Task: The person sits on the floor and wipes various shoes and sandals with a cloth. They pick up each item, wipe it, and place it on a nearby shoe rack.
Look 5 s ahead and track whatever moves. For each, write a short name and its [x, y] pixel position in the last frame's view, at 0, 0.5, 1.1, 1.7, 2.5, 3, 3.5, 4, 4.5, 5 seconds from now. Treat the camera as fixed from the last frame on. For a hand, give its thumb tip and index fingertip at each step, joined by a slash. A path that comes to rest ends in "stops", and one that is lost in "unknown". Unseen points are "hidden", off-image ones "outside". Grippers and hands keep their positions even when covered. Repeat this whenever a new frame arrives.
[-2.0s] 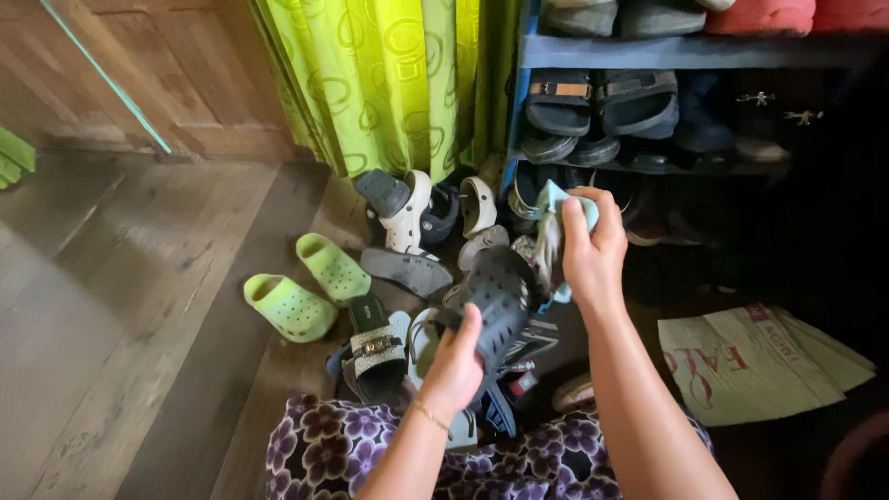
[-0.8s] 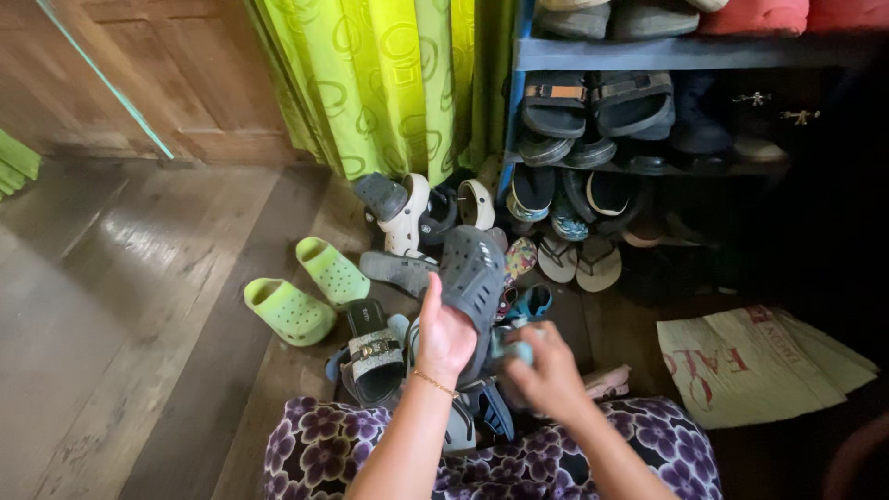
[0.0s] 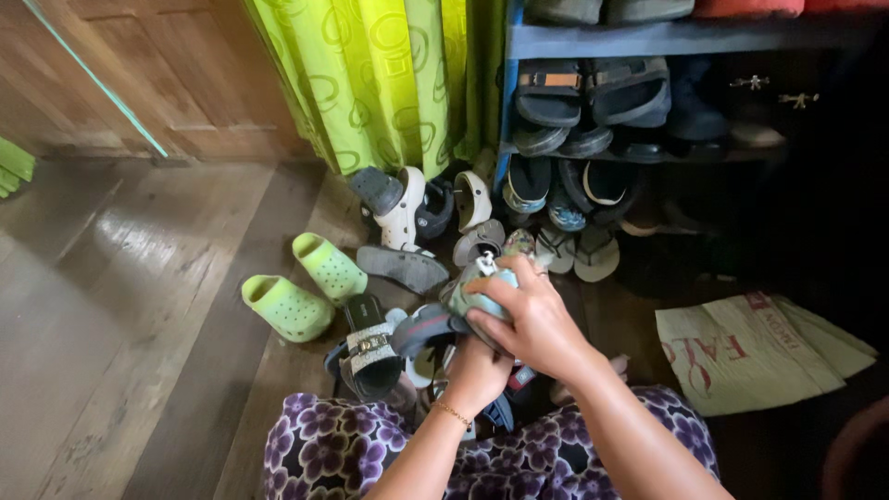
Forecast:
dark gray clog: [442, 317] [504, 336] [466, 307] [480, 302] [497, 277] [497, 250] [481, 257] [477, 268] [489, 270] [454, 266]
light blue cloth: [485, 289] [525, 276] [560, 309] [536, 295] [535, 283] [547, 264] [537, 295] [534, 313] [554, 246] [522, 307]
left hand: [515, 341]/[507, 334] [541, 372]/[528, 360] [510, 351]/[499, 339] [469, 304]/[489, 303] [471, 283]/[512, 269] [449, 258]/[504, 242] [455, 271]/[479, 248] [483, 303]/[487, 280] [483, 292]/[492, 279] [418, 265]/[446, 247]
right hand: [493, 303]/[492, 277] [522, 275]/[524, 251] [553, 321]/[543, 294] [531, 304]/[535, 274] [528, 290]/[543, 272] [550, 271]/[559, 249] [534, 305]/[542, 282] [524, 321]/[523, 299] [555, 241]/[564, 224] [511, 327]/[517, 306]

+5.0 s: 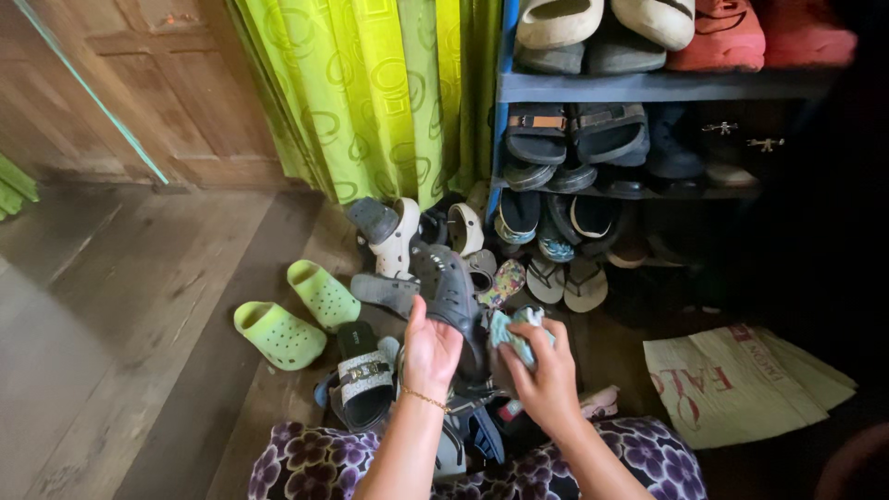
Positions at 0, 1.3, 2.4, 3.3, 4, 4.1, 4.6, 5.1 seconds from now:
dark gray clog: [449, 294] [551, 308] [794, 0] outside [746, 41] stops
light blue cloth: [515, 336] [600, 316] [752, 128] [740, 97] [659, 179] [645, 190] [548, 331] [498, 357]
left hand: [413, 293]/[441, 276] [541, 359]/[521, 329] [722, 22]/outside [684, 47]/[697, 13] [615, 167]/[635, 126] [597, 184]/[611, 140] [500, 346]/[496, 332] [466, 354]/[459, 340]
right hand: [505, 356]/[511, 335] [590, 269]/[590, 268] [791, 44]/[753, 73] [784, 4]/[770, 53] [682, 99]/[660, 128] [664, 117]/[642, 143] [552, 278]/[541, 292] [512, 328]/[511, 334]

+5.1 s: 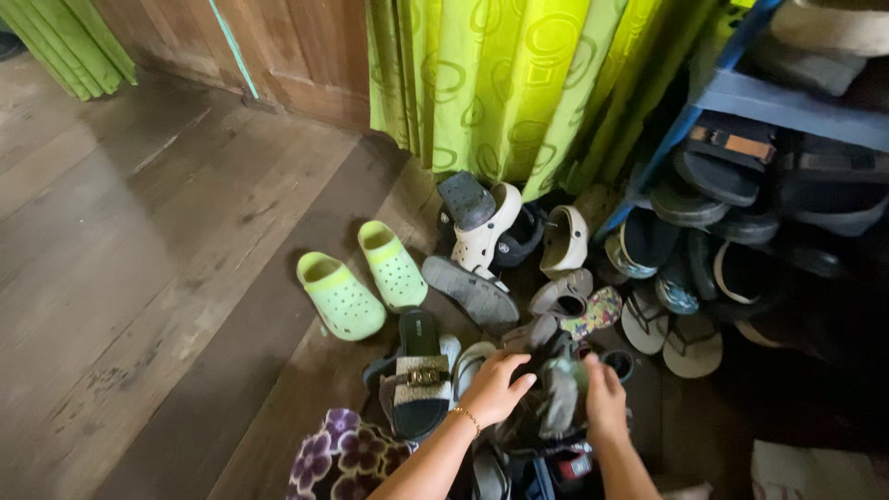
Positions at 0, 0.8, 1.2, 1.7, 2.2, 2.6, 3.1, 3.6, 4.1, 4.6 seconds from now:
dark gray clog: [467, 200] [463, 190] [477, 210] [552, 337] [609, 430] [626, 465] [596, 456] [518, 420] [562, 426] [565, 414]
light blue cloth: [563, 386] [535, 388] [532, 382] [603, 386] [616, 432] [708, 444] [654, 472] outside [609, 460] [584, 428]
left hand: [532, 377]/[525, 357] [468, 206]/[457, 212] [469, 237]/[466, 240] [507, 389]/[525, 353] [543, 479]/[546, 405] outside/[537, 407] [495, 416]/[513, 369] [467, 380]/[510, 379] [504, 384]/[564, 400] [517, 382]/[562, 389]
right hand: [590, 361]/[583, 365] [531, 375]/[549, 372] [525, 371]/[545, 363] [603, 395]/[622, 368] [613, 449]/[630, 417] [722, 454]/[736, 424] [664, 436]/[664, 420] [634, 466]/[624, 451] [573, 493]/[599, 445] [566, 463]/[568, 412]

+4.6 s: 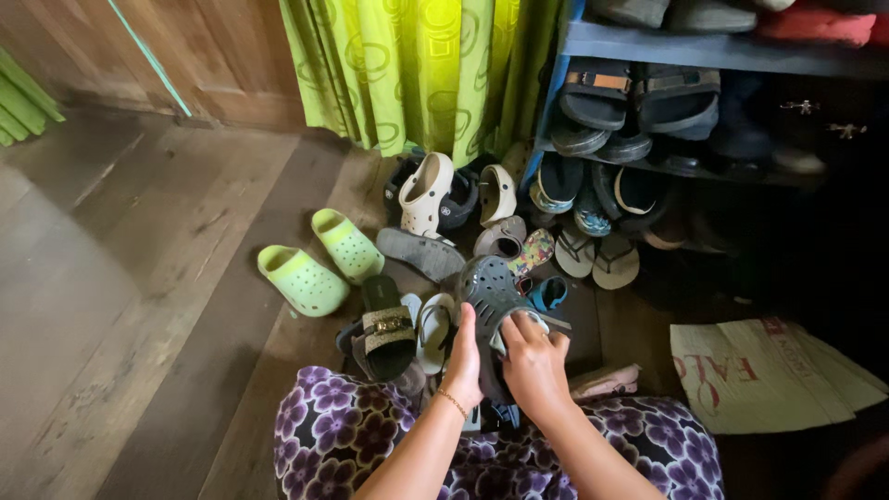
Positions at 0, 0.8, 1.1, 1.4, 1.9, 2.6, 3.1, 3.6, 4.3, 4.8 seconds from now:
dark gray clog: [489, 306] [498, 349] [521, 356] [519, 349] [520, 348] [510, 347] [517, 353] [524, 369] [499, 299] [509, 276]
light blue cloth: [520, 329] [534, 303] [555, 271] [588, 230] [603, 260] [595, 307] [566, 342] [555, 302] [578, 365] [545, 354]
left hand: [462, 306]/[501, 308] [474, 308]/[508, 312] [501, 323]/[520, 319] [503, 322]/[514, 306] [492, 329]/[516, 320] [467, 320]/[517, 337] [493, 334]/[516, 326] [542, 368]/[532, 316] [461, 282]/[513, 284] [484, 272]/[518, 272]
right hand: [511, 360]/[505, 320] [552, 344]/[541, 293] [547, 303]/[542, 267] [572, 267]/[567, 241] [592, 272]/[598, 236] [612, 331]/[588, 293] [585, 361]/[559, 324] [561, 320]/[556, 280] [573, 354]/[563, 318] [544, 363]/[535, 330]

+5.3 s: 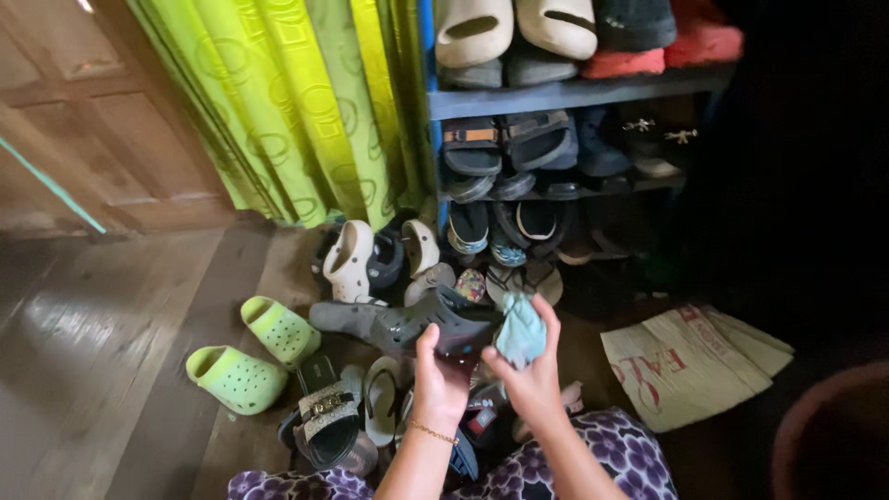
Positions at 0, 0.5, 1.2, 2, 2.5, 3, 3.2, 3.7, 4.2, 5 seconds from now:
dark gray clog: [438, 333] [493, 316] [620, 211] outside outside outside [703, 12] stops
light blue cloth: [520, 331] [582, 284] [716, 268] [746, 126] [721, 78] [704, 80] [696, 99] [604, 202] [501, 384] [514, 409]
black patterned flip-flops: hidden hidden hidden hidden hidden hidden hidden [469, 389] [469, 389] [479, 336]
left hand: [429, 326]/[452, 315] [426, 324]/[470, 335] [562, 246]/[567, 234] [780, 15]/[728, 26] [706, 26]/[672, 35] [681, 48]/[673, 43] [657, 75]/[656, 65] [570, 195]/[575, 187] [429, 387]/[418, 373] [461, 368]/[457, 367]
right hand: [496, 353]/[531, 303] [554, 301]/[578, 262] [782, 235]/[744, 237] [758, 72]/[817, 11] [715, 35]/outside [694, 40]/outside [699, 57]/[744, 8] [603, 160]/[616, 159] [499, 347]/[503, 352] [515, 361]/[515, 370]

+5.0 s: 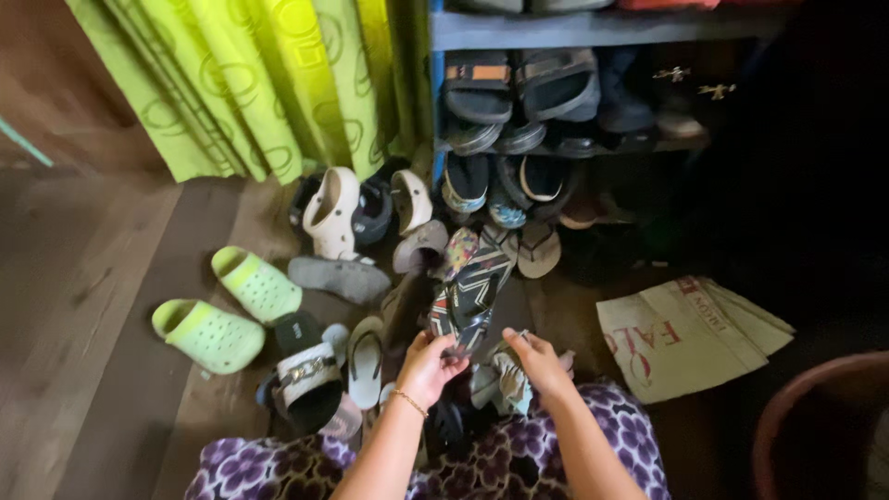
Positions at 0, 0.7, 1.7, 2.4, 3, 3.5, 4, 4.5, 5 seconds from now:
light blue cloth: [506, 379] [503, 365] [526, 326] [576, 334] [597, 333] [601, 331] [608, 330] [602, 312] [589, 330]
black patterned flip-flops: [469, 300] [483, 303] [500, 277] [544, 285] [567, 285] [575, 283] [578, 285] [577, 270] [570, 277]
left hand: [451, 336]/[447, 334] [473, 354]/[465, 354] [501, 304]/[495, 297] [546, 309]/[523, 290] [578, 303]/[551, 281] [582, 302]/[559, 279] [588, 304]/[564, 289] [584, 275]/[561, 262] [574, 273]/[561, 260]
right hand: [509, 330]/[508, 338] [492, 347]/[501, 315] [526, 295]/[520, 300] [575, 304]/[570, 311] [605, 300]/[611, 315] [612, 296]/[616, 310] [615, 297]/[621, 306] [614, 279]/[620, 276] [584, 281]/[589, 277]

